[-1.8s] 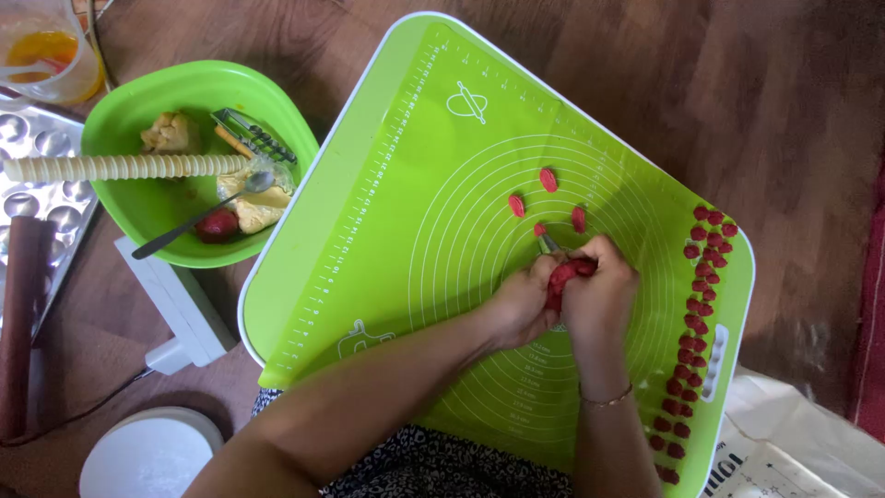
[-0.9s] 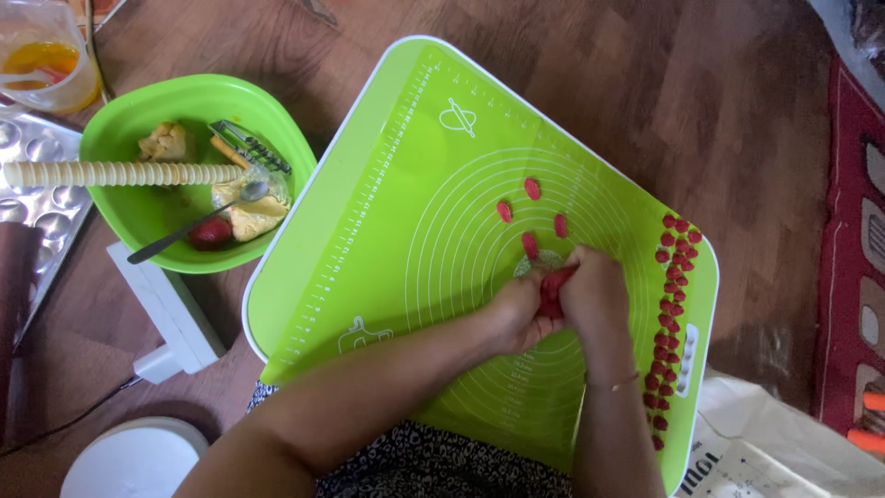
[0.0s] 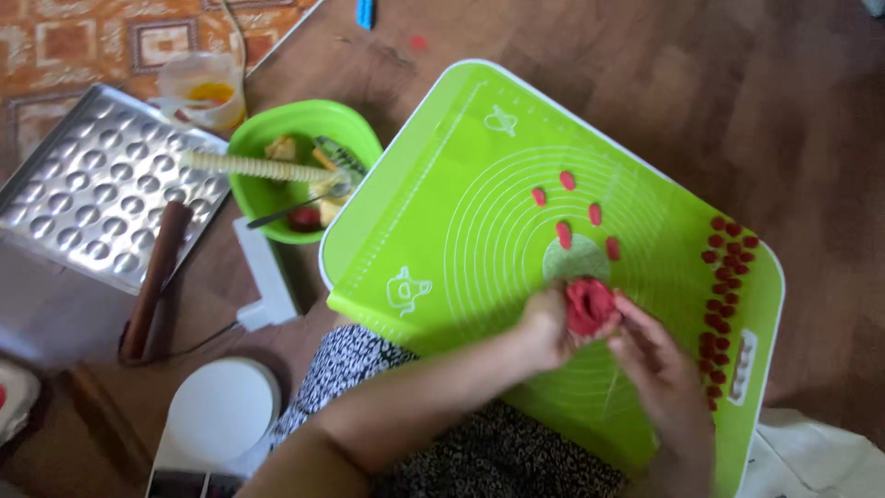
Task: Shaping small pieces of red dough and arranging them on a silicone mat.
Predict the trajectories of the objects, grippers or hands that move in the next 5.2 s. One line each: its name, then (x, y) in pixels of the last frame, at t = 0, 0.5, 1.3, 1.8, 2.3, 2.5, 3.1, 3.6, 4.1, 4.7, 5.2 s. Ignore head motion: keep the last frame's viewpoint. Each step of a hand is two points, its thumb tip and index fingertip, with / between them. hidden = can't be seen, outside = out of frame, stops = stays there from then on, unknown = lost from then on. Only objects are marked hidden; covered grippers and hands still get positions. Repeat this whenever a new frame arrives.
metal piping nozzle filled with red dough: (588, 304) (575, 331) (635, 326) (623, 304) (621, 308) (620, 313) (626, 338) (610, 328) (536, 318) (538, 271) (546, 237)
left hand: (556, 277)/(604, 291) (580, 314)/(593, 334) (637, 301)/(641, 313) (613, 290)/(617, 311) (618, 293)/(619, 317) (616, 291)/(624, 317) (630, 313)/(636, 339) (601, 292)/(642, 325) (535, 297)/(543, 315) (525, 225)/(553, 262) (540, 221)/(550, 234)
right hand: (613, 345)/(615, 298) (582, 338)/(619, 311) (627, 330)/(668, 294) (624, 310)/(624, 298) (630, 308)/(625, 303) (630, 307)/(627, 306) (627, 325)/(635, 323) (597, 384)/(664, 335) (548, 352)/(547, 315) (533, 281)/(544, 257) (549, 241)/(547, 237)

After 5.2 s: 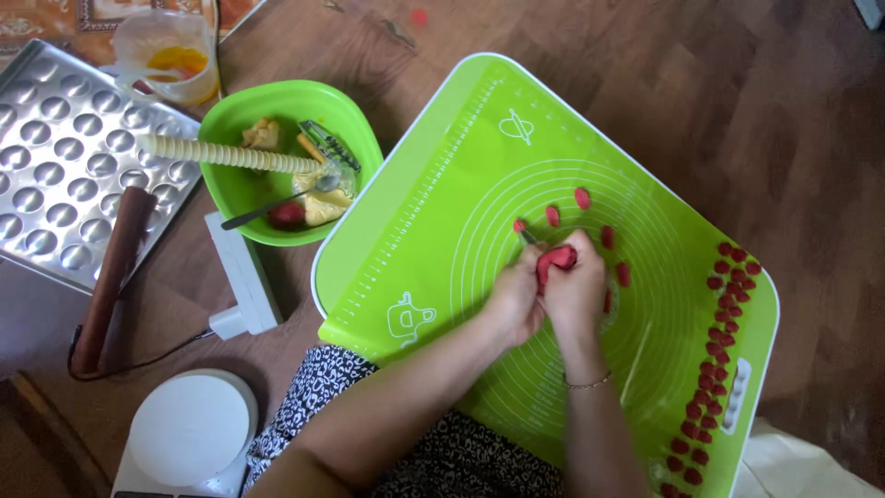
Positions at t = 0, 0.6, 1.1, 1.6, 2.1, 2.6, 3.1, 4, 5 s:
metal piping nozzle filled with red dough: (550, 259) (551, 262) (555, 290) (569, 338) (542, 326) (570, 302) (576, 301) (591, 345) (592, 357)
left hand: (546, 242)/(555, 256) (543, 249)/(558, 259) (534, 263)/(551, 280) (582, 319)/(581, 333) (541, 295)/(548, 311) (570, 279)/(571, 288) (570, 284)/(574, 294) (569, 323)/(607, 328) (584, 322)/(633, 345)
right hand: (552, 261)/(551, 257) (563, 261)/(553, 263) (569, 310)/(576, 264) (561, 335)/(589, 331) (561, 355)/(562, 331) (556, 311)/(560, 282) (564, 306)/(561, 291) (593, 374)/(604, 318) (643, 377)/(641, 349)

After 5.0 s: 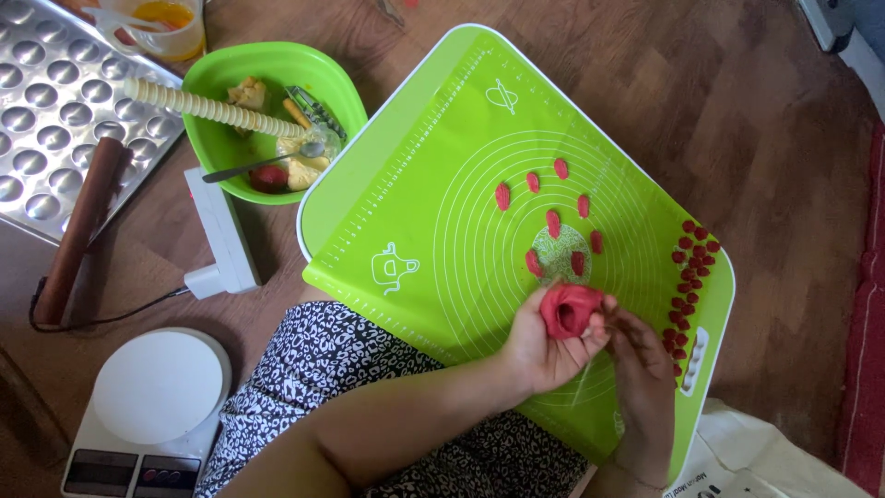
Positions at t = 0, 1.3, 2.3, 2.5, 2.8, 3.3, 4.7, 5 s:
metal piping nozzle filled with red dough: (568, 310) (504, 229) (517, 263) (529, 289) (508, 281) (522, 303) (533, 289) (543, 321)
left hand: (561, 278)/(606, 296) (491, 212)/(509, 221) (493, 245)/(516, 251) (509, 270)/(530, 265) (512, 266)/(532, 276) (513, 274)/(533, 299) (509, 281)/(545, 271) (525, 298)/(557, 315)
right hand: (614, 333)/(613, 309) (494, 230)/(506, 228) (514, 282)/(509, 257) (525, 303)/(524, 260) (530, 325)/(520, 290) (515, 305)/(544, 270) (530, 321)/(538, 268) (555, 352)/(557, 328)

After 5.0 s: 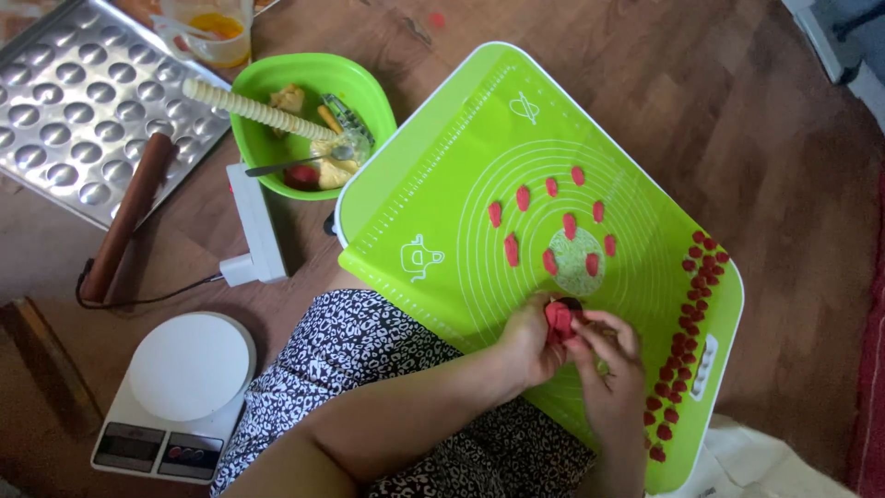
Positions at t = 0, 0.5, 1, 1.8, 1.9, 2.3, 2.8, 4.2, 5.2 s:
metal piping nozzle filled with red dough: (560, 317) (625, 343) (644, 308) (651, 335) (655, 339) (663, 341) (641, 353) (620, 333) (613, 344)
left hand: (542, 296)/(574, 312) (634, 324)/(636, 336) (634, 302)/(635, 314) (638, 316)/(645, 324) (642, 322)/(647, 327) (652, 323)/(625, 295) (647, 328)/(645, 340) (623, 308)/(631, 323) (604, 326)/(626, 334)
right hand: (572, 344)/(573, 323) (620, 354)/(632, 331) (652, 313)/(649, 308) (649, 349)/(657, 317) (667, 362)/(680, 322) (686, 378)/(698, 345) (659, 370)/(671, 344) (613, 337)/(629, 315) (624, 347)/(619, 335)

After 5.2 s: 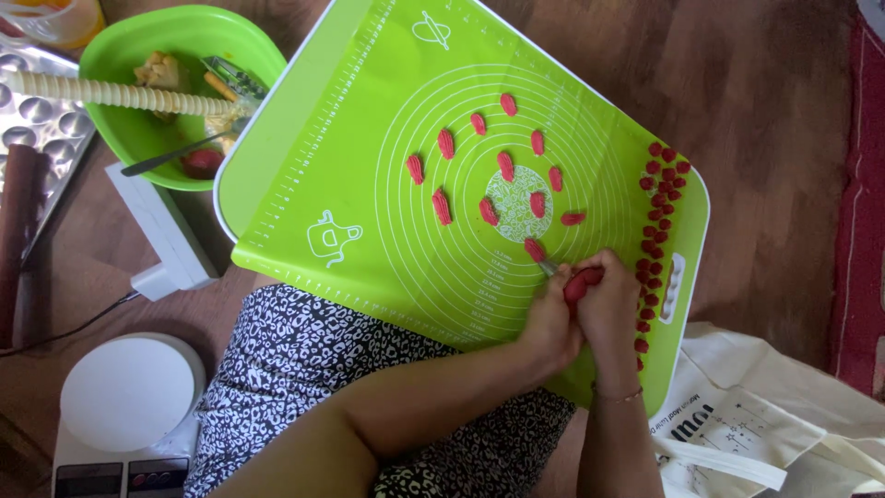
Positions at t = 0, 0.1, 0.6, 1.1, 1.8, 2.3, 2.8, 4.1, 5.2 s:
metal piping nozzle filled with red dough: (574, 282) (576, 282) (587, 296) (528, 299) (528, 285) (536, 306) (540, 332) (500, 289) (531, 336)
left hand: (562, 264)/(587, 269) (565, 266)/(592, 268) (570, 271)/(599, 282) (519, 271)/(539, 287) (519, 267)/(531, 276) (532, 283)/(545, 297) (527, 303)/(570, 316) (494, 267)/(502, 281) (510, 308)/(538, 306)
right hand: (584, 284)/(578, 273) (584, 284)/(581, 274) (591, 301)/(581, 276) (535, 325)/(553, 307) (521, 286)/(522, 275) (540, 300)/(538, 293) (535, 371)/(558, 304) (472, 291)/(481, 288) (532, 345)/(523, 314)

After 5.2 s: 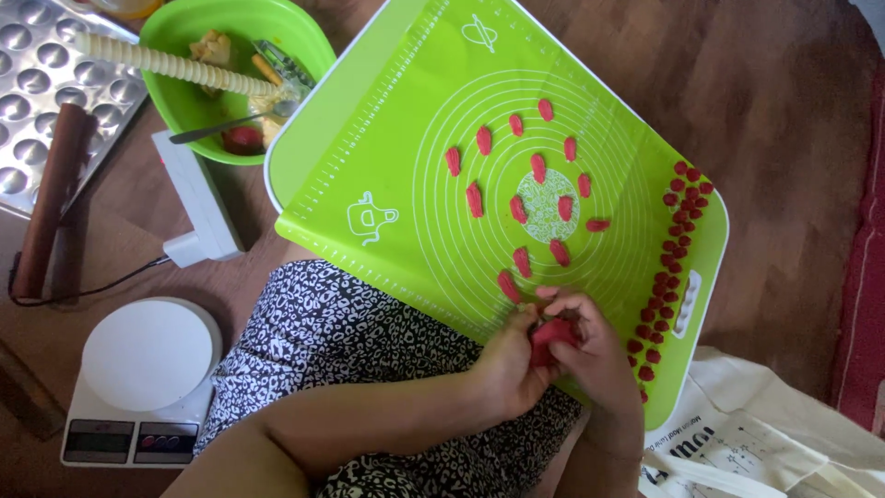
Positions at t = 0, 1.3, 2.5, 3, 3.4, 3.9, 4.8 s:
metal piping nozzle filled with red dough: (550, 338) (401, 175) stops
left hand: (531, 309)/(559, 310) (412, 189)/(398, 147) (487, 282)/(523, 261) (487, 291)/(531, 263) (483, 311)/(528, 268) (470, 286)/(511, 250) (473, 300)/(486, 253)
right hand: (551, 346)/(545, 315) (520, 317)/(530, 290) (517, 301)/(525, 272) (513, 297)/(520, 279) (512, 295)/(521, 294) (509, 304)/(518, 272) (511, 305)/(516, 268)

